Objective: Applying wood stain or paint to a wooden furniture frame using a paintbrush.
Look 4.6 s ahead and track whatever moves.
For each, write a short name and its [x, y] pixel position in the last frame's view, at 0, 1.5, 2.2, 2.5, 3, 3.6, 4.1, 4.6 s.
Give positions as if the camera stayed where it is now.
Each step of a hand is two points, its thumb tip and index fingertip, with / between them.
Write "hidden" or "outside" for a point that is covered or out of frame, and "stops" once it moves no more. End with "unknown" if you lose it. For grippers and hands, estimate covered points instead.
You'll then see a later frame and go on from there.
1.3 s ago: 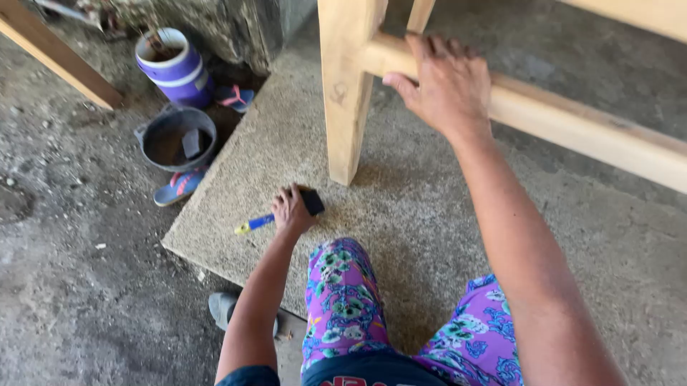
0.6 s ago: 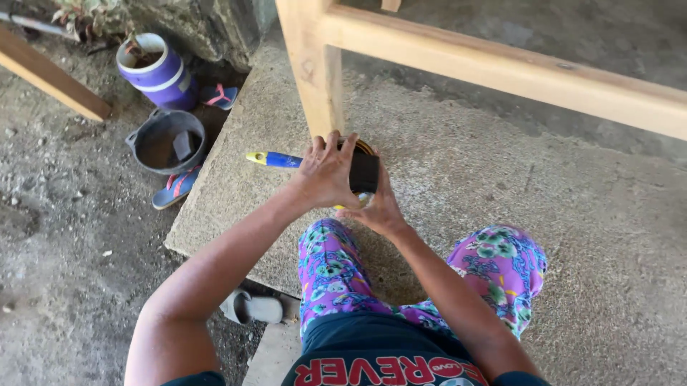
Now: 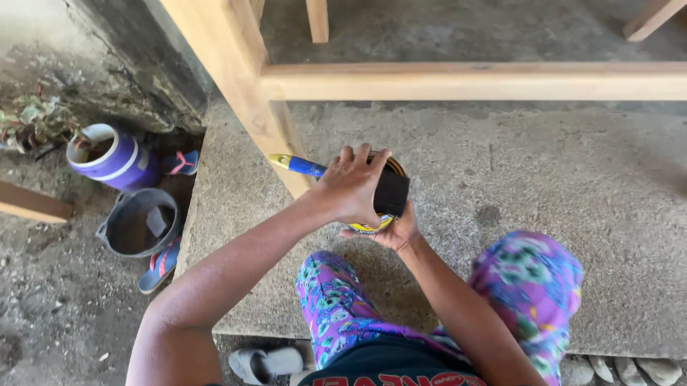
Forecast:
paintbrush with blue and yellow handle: [339, 178] [336, 138] [360, 129] [362, 138] [370, 139] [370, 149] [370, 152] [366, 133]
yellow can of wood stain: [376, 198] [365, 166] [373, 165] [369, 172] stops
left hand: [372, 221]/[383, 147] [317, 118]/[317, 122] [367, 114]/[358, 121] [378, 127]/[367, 132] [386, 129]/[373, 133] [383, 142]/[369, 145] [387, 145]/[374, 147] [377, 122]/[368, 124]
right hand: [399, 179]/[362, 175] [403, 156]/[352, 147] [403, 158]/[367, 146] [395, 160]/[365, 152] [392, 158]/[366, 151] [393, 161]/[368, 158] [395, 167]/[370, 160] [402, 163]/[369, 151]

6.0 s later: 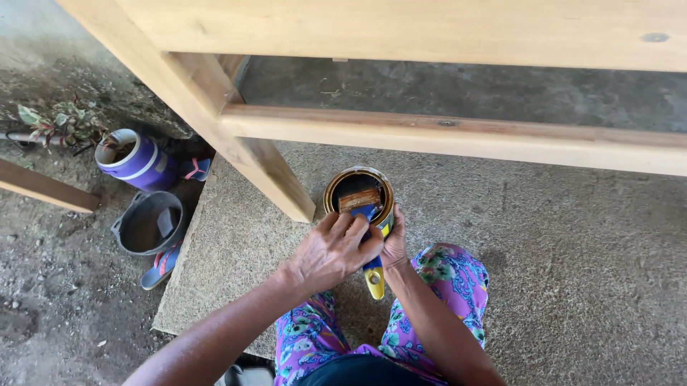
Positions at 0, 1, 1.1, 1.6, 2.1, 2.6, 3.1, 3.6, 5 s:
paintbrush with blue and yellow handle: [365, 223] [328, 201] [326, 201] [337, 208] [349, 216] [351, 215] [339, 208] [341, 216] [342, 222]
yellow can of wood stain: [360, 204] [361, 207] [361, 207] [365, 214] [368, 215] [371, 220] [370, 216] [371, 215] [376, 214]
left hand: [365, 250]/[369, 237] [338, 215]/[330, 205] [328, 206]/[322, 197] [340, 200]/[336, 200] [362, 217]/[350, 214] [366, 210]/[354, 208] [347, 200]/[341, 205] [341, 205]/[339, 212] [332, 219]/[341, 224]
right hand: [396, 204]/[372, 199] [398, 203]/[365, 191] [397, 204]/[364, 191] [397, 212]/[363, 193] [395, 212]/[367, 198] [394, 211]/[371, 199] [401, 212]/[366, 195] [398, 218]/[364, 198] [385, 198]/[354, 198]

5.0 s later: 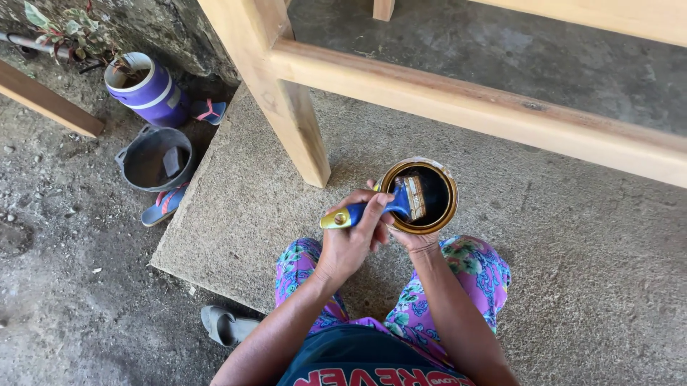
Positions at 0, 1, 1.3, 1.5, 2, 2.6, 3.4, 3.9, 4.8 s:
paintbrush with blue and yellow handle: [390, 204] [387, 211] [394, 207] [394, 208] [381, 222] [333, 213] [282, 215] [288, 182] [294, 180]
yellow can of wood stain: [416, 197] [407, 196] [413, 193] [413, 191] [408, 187] [388, 182] [367, 171] [369, 181] [370, 181]
left hand: [381, 198]/[388, 204] [383, 221]/[389, 219] [388, 217]/[395, 213] [385, 218]/[388, 205] [374, 235]/[372, 220] [325, 220]/[323, 212] [271, 229]/[273, 220] [283, 191]/[282, 177] [298, 185]/[294, 178]
right hand: [429, 182]/[396, 177] [429, 196]/[387, 177] [430, 200]/[391, 176] [445, 190]/[402, 170] [442, 195]/[393, 164] [422, 195]/[387, 161] [409, 183]/[365, 151] [413, 187]/[360, 154] [416, 180]/[373, 157]

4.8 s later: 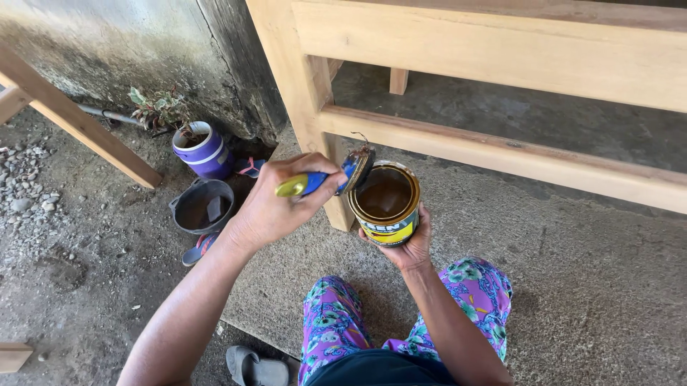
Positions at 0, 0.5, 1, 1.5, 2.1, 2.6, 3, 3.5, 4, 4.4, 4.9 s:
paintbrush with blue and yellow handle: [337, 179] [338, 183] [309, 172] [259, 101] [311, 179] [345, 168] [360, 166] [377, 153] [387, 182] [379, 210] [345, 179]
yellow can of wood stain: [386, 206] [385, 207] [385, 204] [379, 203] [371, 197] [384, 197] [387, 203] [389, 207] [390, 215] [399, 199] [391, 204]
left hand: [340, 182]/[337, 179] [335, 187]/[333, 180] [305, 176]/[306, 172] [233, 114]/[236, 101] [306, 183]/[307, 177] [353, 148]/[339, 157] [388, 144]/[353, 149] [408, 133]/[387, 136] [413, 180]/[397, 169] [379, 224]/[387, 217] [343, 181]/[345, 178]
right hand: [423, 203]/[388, 188] [419, 204]/[382, 186] [415, 202]/[378, 189] [409, 205]/[369, 189] [400, 195]/[360, 184] [411, 204]/[366, 185] [414, 204]/[366, 191] [415, 205]/[370, 192] [419, 206]/[381, 191] [424, 204]/[393, 191] [421, 202]/[380, 190]

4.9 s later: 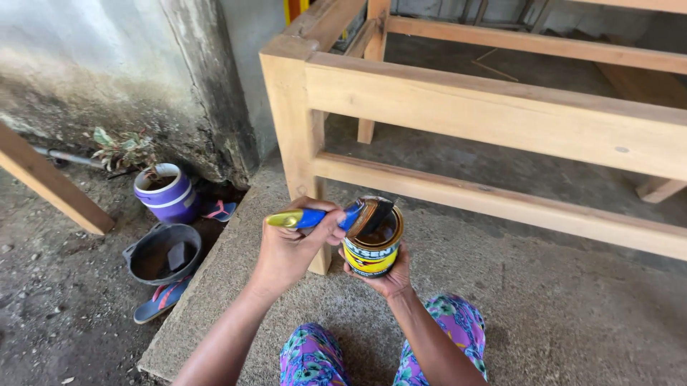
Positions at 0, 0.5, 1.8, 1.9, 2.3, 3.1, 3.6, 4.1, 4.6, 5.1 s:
paintbrush with blue and yellow handle: [341, 219] [293, 125] [402, 154] [378, 147] [235, 119] [206, 118] [206, 112] [242, 161] [211, 35] [287, 208]
yellow can of wood stain: [371, 240] [376, 238] [413, 252] [412, 248] [412, 250] [412, 250] [412, 250] stops
left hand: [341, 221]/[341, 217] [277, 130]/[274, 125] [415, 178]/[404, 171] [378, 167]/[378, 163] [230, 126]/[228, 125] [191, 122]/[192, 122] [186, 118]/[183, 119] [234, 168]/[232, 162] [203, 42]/[207, 45] [282, 236]/[290, 226]
right hand: [401, 238]/[360, 227] [406, 245]/[361, 228] [435, 256]/[411, 240] [439, 254]/[401, 238] stops

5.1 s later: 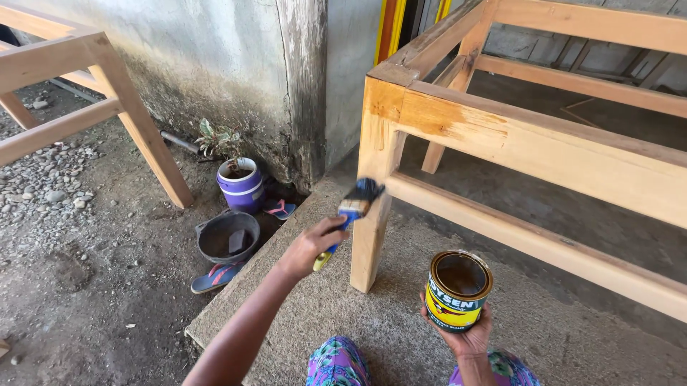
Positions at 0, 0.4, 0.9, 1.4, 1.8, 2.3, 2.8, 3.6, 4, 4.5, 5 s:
paintbrush with blue and yellow handle: [347, 219] [343, 121] [360, 209] [352, 200] [343, 123] [354, 238] [338, 107] [350, 230] [340, 116] [354, 240] [349, 154]
left hand: [337, 244]/[347, 236] [331, 139]/[337, 140] [356, 227]/[361, 222] [347, 205]/[354, 204] [340, 140]/[336, 145] [347, 250]/[353, 246] [334, 131]/[343, 132] [340, 246]/[347, 246] [331, 142]/[338, 139] [346, 261]/[354, 256] [343, 170]/[349, 168]

